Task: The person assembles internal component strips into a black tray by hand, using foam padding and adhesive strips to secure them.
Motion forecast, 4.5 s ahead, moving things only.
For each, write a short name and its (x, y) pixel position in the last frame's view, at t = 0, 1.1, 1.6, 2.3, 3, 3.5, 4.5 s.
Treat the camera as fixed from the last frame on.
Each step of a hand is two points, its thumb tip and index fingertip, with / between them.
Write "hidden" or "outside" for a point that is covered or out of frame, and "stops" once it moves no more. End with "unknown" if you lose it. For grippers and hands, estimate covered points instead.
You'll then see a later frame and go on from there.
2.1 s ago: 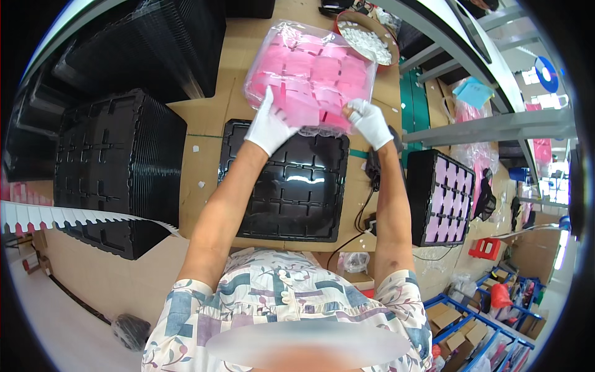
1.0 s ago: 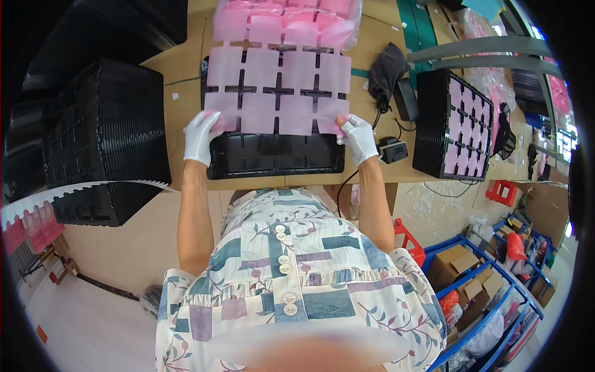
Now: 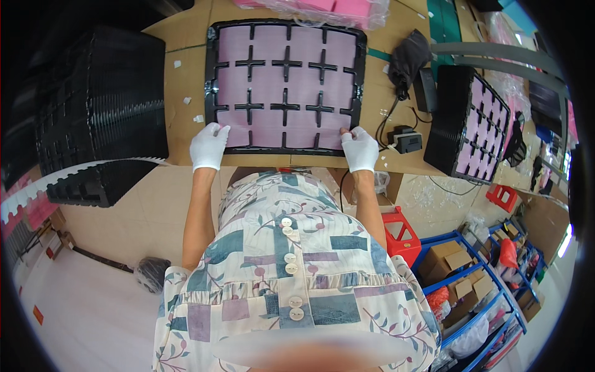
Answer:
left hand: (227, 128)/(220, 132) (225, 126)/(219, 133) (225, 127)/(219, 135) (239, 134)/(234, 129) (261, 72)/(241, 45) (252, 66)/(228, 43) (211, 112)/(195, 102)
right hand: (344, 130)/(350, 138) (343, 131)/(349, 137) (343, 130)/(347, 137) (336, 133)/(336, 133) (335, 76)/(343, 50) (339, 71)/(348, 53) (372, 135)/(395, 122)

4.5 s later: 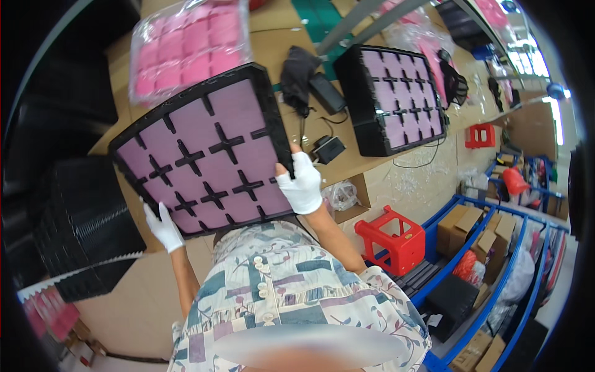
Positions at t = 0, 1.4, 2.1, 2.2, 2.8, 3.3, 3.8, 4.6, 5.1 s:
pink foam sheet: (203, 166) (394, 88) (409, 91) stops
black plastic tray: (203, 166) (394, 88) (409, 91) stops
long white strip of adhesive tabs: (73, 281) (73, 281) (105, 239) (104, 258) (103, 271) (109, 267) (114, 245) stops
left hand: (160, 204)/(146, 200) (346, 146)/(336, 119) (174, 220)/(170, 221) (194, 214)/(191, 214) (194, 211)/(192, 207) (181, 225)/(182, 223) (191, 209)/(190, 206) (196, 207)/(195, 202) (194, 207)/(195, 203)
right hand: (279, 166)/(292, 143) (414, 87)/(416, 77) (193, 217)/(189, 209) (186, 218)/(184, 211) (204, 216)/(206, 212) (206, 189)/(206, 189) (201, 191)/(204, 186) (212, 192)/(213, 188) (214, 186)/(218, 182)

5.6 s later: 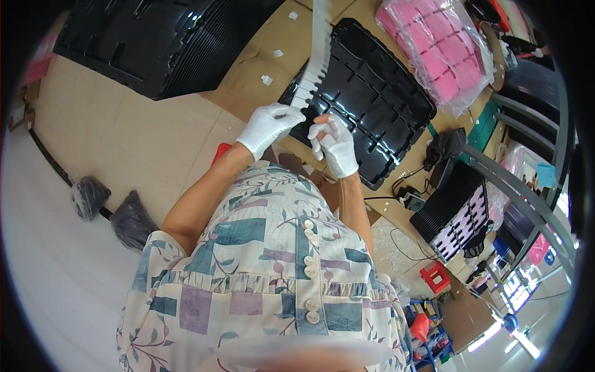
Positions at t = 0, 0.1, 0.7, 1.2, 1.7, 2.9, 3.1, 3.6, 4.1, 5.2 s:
long white strip of adhesive tabs: (318, 56) (276, 48) (242, 49) (253, 41) (142, 106) (141, 163) (142, 174) (149, 185) (154, 189) (142, 180)
left hand: (297, 117)/(297, 112) (299, 122)/(302, 115) (298, 137)/(290, 99) (291, 109)/(288, 108) (284, 122)/(277, 126) (281, 128)/(276, 131) (280, 129)/(277, 131) (281, 128)/(279, 131) (279, 126)/(277, 130) (280, 132)/(276, 135)
right hand: (322, 129)/(317, 128) (319, 119)/(309, 121) (290, 124)/(294, 120) (299, 115)/(302, 116) (356, 49)/(354, 51) (349, 43)/(352, 45) (348, 46)/(352, 46) (342, 53)/(349, 53) (345, 50)/(350, 50) (356, 48)/(357, 48)

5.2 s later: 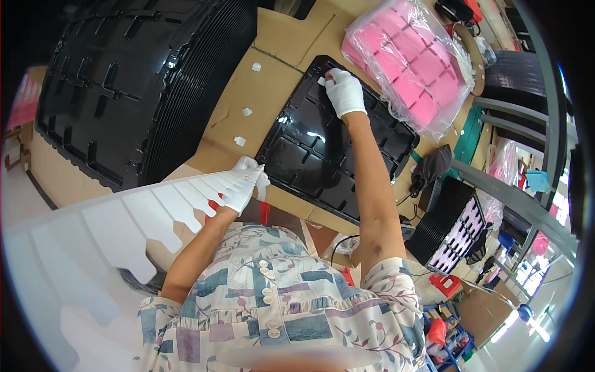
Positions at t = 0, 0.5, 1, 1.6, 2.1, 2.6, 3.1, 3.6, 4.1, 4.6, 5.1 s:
long white strip of adhesive tabs: (139, 214) (169, 242) (172, 247) (150, 124) (184, 60) (182, 85) (133, 189) (130, 168) (123, 161) (127, 162) (126, 155)
left hand: (260, 167)/(257, 170) (261, 169)/(256, 171) (261, 171)/(256, 174) (285, 172)/(289, 163) (285, 156)/(285, 151) (278, 145)/(282, 148) (286, 190)/(285, 192) (289, 176)/(291, 175) (280, 173)/(282, 172) (278, 171)/(281, 170) (276, 168)/(279, 168)
right hand: (328, 77)/(329, 76) (316, 88)/(321, 88) (317, 91)/(322, 91) (291, 156)/(284, 155) (306, 147)/(297, 148) (290, 169)/(295, 171) (398, 136)/(397, 134) (389, 131)/(392, 131) (390, 130)/(391, 129) (383, 136)/(387, 138) (375, 142)/(379, 142)

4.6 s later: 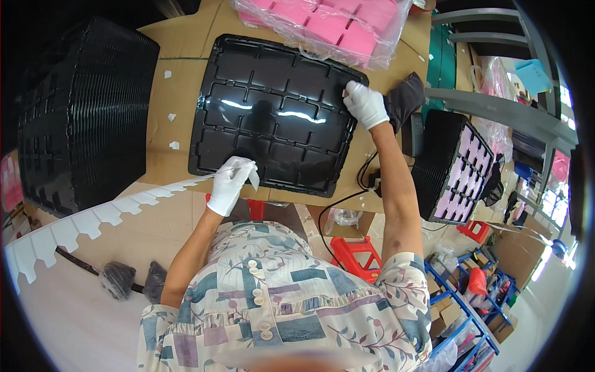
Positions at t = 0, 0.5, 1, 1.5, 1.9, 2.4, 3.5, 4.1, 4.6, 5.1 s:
long white strip of adhesive tabs: (112, 211) (106, 207) (126, 216) (113, 186) (163, 233) (180, 256) (154, 219) (146, 186) (35, 173) (35, 173)
left hand: (249, 166)/(252, 164) (246, 164)/(250, 163) (265, 164)/(266, 159) (251, 151)/(255, 150) (246, 148)/(251, 155) (258, 177)/(256, 180) (260, 165)/(259, 166) (243, 166)/(242, 157) (220, 213)/(212, 206) (283, 156)/(283, 151)
right hand: (346, 92)/(352, 93) (340, 102)/(344, 100) (302, 160)/(295, 164) (271, 158)/(273, 152) (268, 177)/(274, 177) (318, 163)/(318, 161) (313, 158)/(317, 159) (331, 200)/(331, 200) (364, 208)/(365, 206) (373, 183)/(368, 174)

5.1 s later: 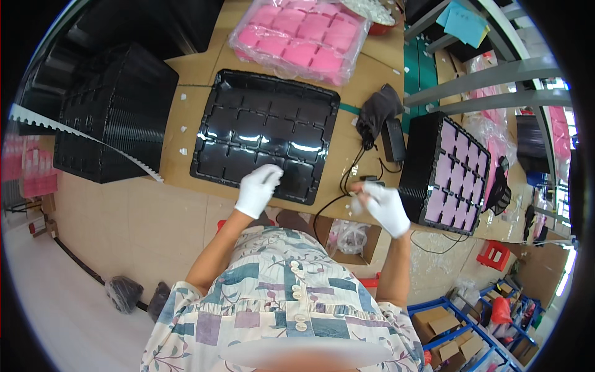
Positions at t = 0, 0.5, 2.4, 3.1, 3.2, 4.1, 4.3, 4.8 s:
pink foam sheet: hidden hidden (284, 72) (269, 128) (267, 133) (268, 141) stops
left hand: (278, 176)/(279, 172) (262, 121)/(267, 118) (234, 71)/(243, 64) (216, 144)/(214, 146) (214, 150)/(213, 151) (212, 165)/(205, 160) stops
right hand: (361, 193)/(356, 186) (308, 66)/(311, 63) (339, 128)/(327, 125) (320, 170)/(317, 175) (320, 173)/(315, 178) (311, 189)/(316, 195) stops

